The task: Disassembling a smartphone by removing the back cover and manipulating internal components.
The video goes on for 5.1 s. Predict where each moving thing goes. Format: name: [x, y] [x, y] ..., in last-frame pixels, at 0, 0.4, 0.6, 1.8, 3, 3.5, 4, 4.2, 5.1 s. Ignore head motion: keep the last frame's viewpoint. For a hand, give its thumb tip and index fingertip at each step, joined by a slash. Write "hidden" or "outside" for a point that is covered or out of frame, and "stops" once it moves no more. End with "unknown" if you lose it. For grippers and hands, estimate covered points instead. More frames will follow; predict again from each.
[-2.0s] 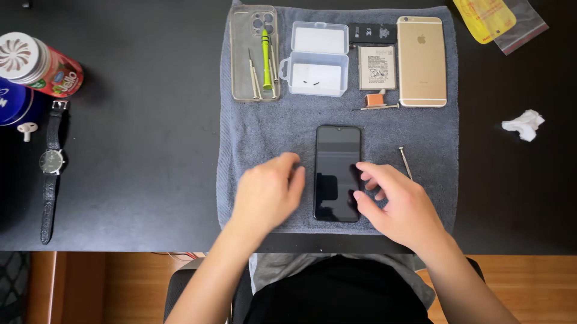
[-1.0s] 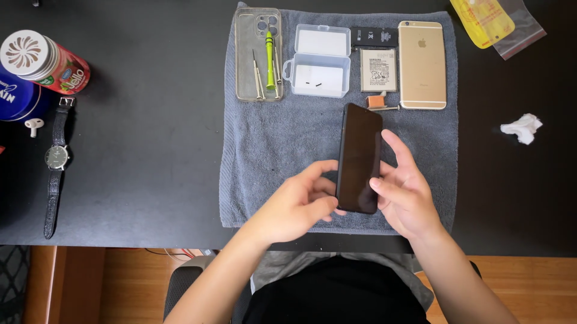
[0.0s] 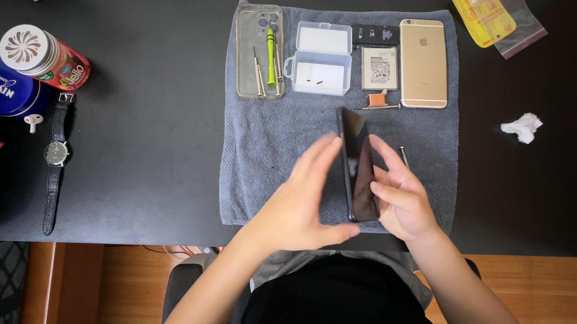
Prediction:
black smartphone: [358, 166] [359, 200] [353, 195] [353, 178] [354, 180] [354, 182] [354, 184] [355, 184] [352, 189]
left hand: [353, 234]/[337, 142] [341, 205]/[352, 191] [339, 202]/[346, 191] [329, 174]/[303, 162] [333, 177]/[302, 165] [334, 181]/[303, 169] [336, 185]/[307, 176] [337, 188]/[309, 178] [313, 190]/[332, 177]
right hand: [374, 184]/[372, 140] [384, 225]/[357, 182] [349, 215]/[342, 203] [370, 185]/[367, 180] [374, 189]/[372, 186] [372, 188]/[373, 186] [375, 188]/[375, 184] [378, 189]/[379, 185] [368, 192]/[374, 182]

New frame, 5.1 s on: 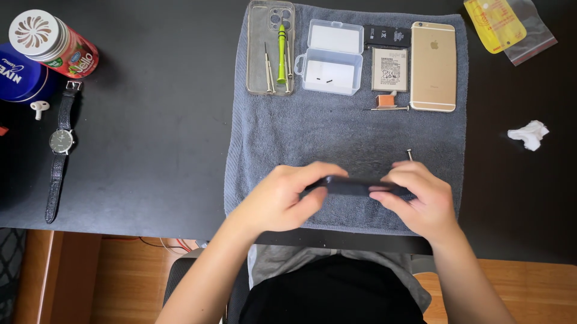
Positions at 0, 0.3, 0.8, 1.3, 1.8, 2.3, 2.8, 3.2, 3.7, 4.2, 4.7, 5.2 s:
black smartphone: [361, 187] [359, 194] [362, 196] [373, 194] [380, 200] [394, 202] [406, 196] [406, 196] [405, 200] [401, 199] [394, 172] [358, 162]
left hand: [323, 187]/[343, 175] [312, 200]/[332, 200] [325, 207]/[317, 201] [334, 204]/[332, 204] [332, 208]/[332, 210] [351, 208]/[356, 207] [360, 200]/[364, 196] [359, 200]/[368, 200] [359, 209]/[362, 213] [358, 207]/[359, 214] [368, 176]/[344, 117] [384, 194]/[337, 110]
right hand: [375, 192]/[382, 182] [382, 198]/[386, 189] [381, 201]/[385, 192] [380, 200]/[385, 192] [379, 201]/[386, 195] [386, 197]/[385, 195] [385, 194]/[393, 203] [390, 198]/[387, 197] [393, 200]/[394, 200] [388, 201]/[384, 194] [399, 188]/[403, 173] [366, 209]/[368, 181]

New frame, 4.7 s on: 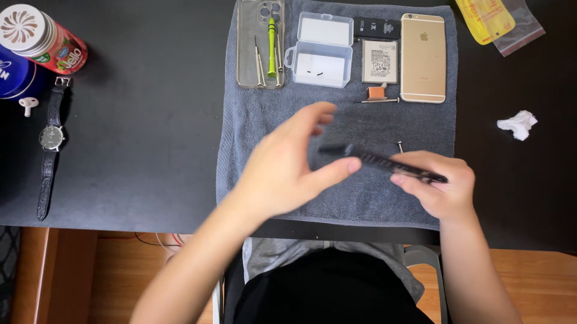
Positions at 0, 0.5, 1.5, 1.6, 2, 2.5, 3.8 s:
black smartphone: [386, 163] [349, 152] [334, 185] [335, 186] [336, 187] [338, 189] [338, 165]
left hand: [357, 163]/[334, 107] [374, 182]/[326, 99] [351, 215]/[376, 153] [355, 220]/[380, 154] [360, 219]/[379, 155] [363, 224]/[382, 161] [374, 178]/[322, 110]
right hand: [391, 179]/[395, 163] [358, 200]/[360, 172] [381, 195]/[381, 140] [381, 195]/[381, 143] [386, 201]/[378, 147] [386, 202]/[374, 149] [357, 208]/[374, 164]

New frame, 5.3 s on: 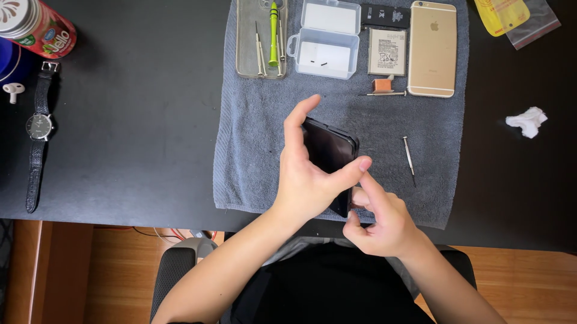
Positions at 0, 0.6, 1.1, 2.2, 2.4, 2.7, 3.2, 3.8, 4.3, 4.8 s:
black smartphone: [332, 159] [338, 162] [340, 164] [355, 167] [357, 168] [367, 174] [338, 189] [343, 165] [360, 153] [400, 168]
left hand: [364, 164]/[315, 99] [369, 168]/[320, 104] [369, 169]/[329, 108] [368, 192]/[347, 102] [367, 194]/[351, 128] [370, 209]/[368, 135] [347, 225]/[386, 165] [367, 187]/[365, 128] [339, 134]/[322, 124] [378, 203]/[379, 128]
right hand: [355, 212]/[361, 166] [353, 214]/[366, 164] [352, 218]/[355, 171] [352, 201]/[383, 167] [353, 205]/[384, 172] [358, 217]/[374, 171] [381, 194]/[382, 128] [355, 218]/[364, 140] [373, 170]/[387, 159] [415, 157]/[435, 160]

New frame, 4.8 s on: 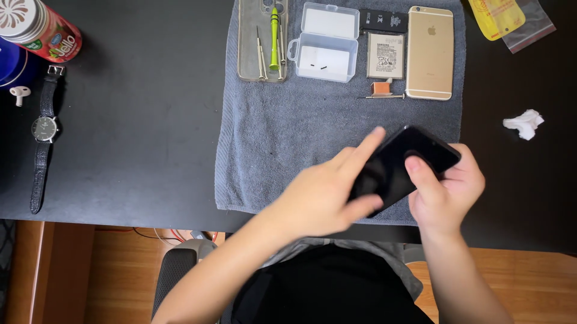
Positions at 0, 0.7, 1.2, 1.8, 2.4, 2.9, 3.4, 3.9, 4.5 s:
black smartphone: [399, 169] [358, 130] [377, 144] [342, 187] [336, 185] [336, 187] [336, 191] [338, 196] [336, 196]
left hand: [378, 204]/[378, 130] [370, 175]/[324, 108] [363, 188]/[336, 101] [345, 223]/[366, 157] [353, 221]/[367, 161] [361, 218]/[377, 165] [360, 220]/[378, 168] [359, 232]/[382, 185] [356, 233]/[381, 190]
right hand: [414, 159]/[433, 161] [369, 200]/[383, 138] [394, 179]/[401, 127] [385, 205]/[372, 143] [377, 205]/[362, 148] [378, 206]/[362, 145] [375, 201]/[365, 140] [377, 211]/[355, 147] [375, 211]/[355, 147]

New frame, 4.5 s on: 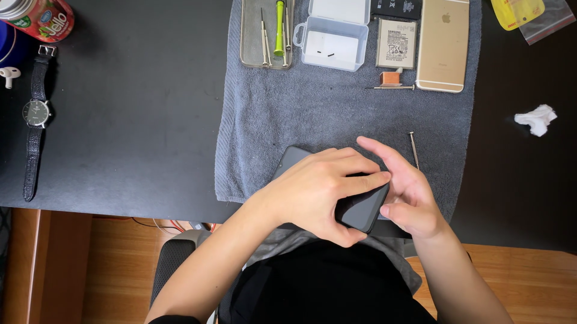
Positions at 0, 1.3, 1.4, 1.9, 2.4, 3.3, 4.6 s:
black smartphone: [341, 192] [330, 177] [329, 176] [349, 153] [331, 156] [328, 150] [326, 151]
dark phone back cover: hidden hidden hidden [349, 153] [331, 156] [328, 149] [268, 146]
left hand: [360, 230]/[388, 186] [364, 210]/[375, 169] [363, 203]/[375, 166] [395, 188]/[422, 168] [332, 218]/[354, 154] [347, 189]/[362, 180] [247, 167]/[237, 152]
right hand: [381, 208]/[362, 141] [377, 185]/[366, 142] [376, 184]/[366, 138] [401, 176]/[410, 168] [349, 204]/[344, 198] [358, 182]/[357, 166] [363, 135]/[358, 122]

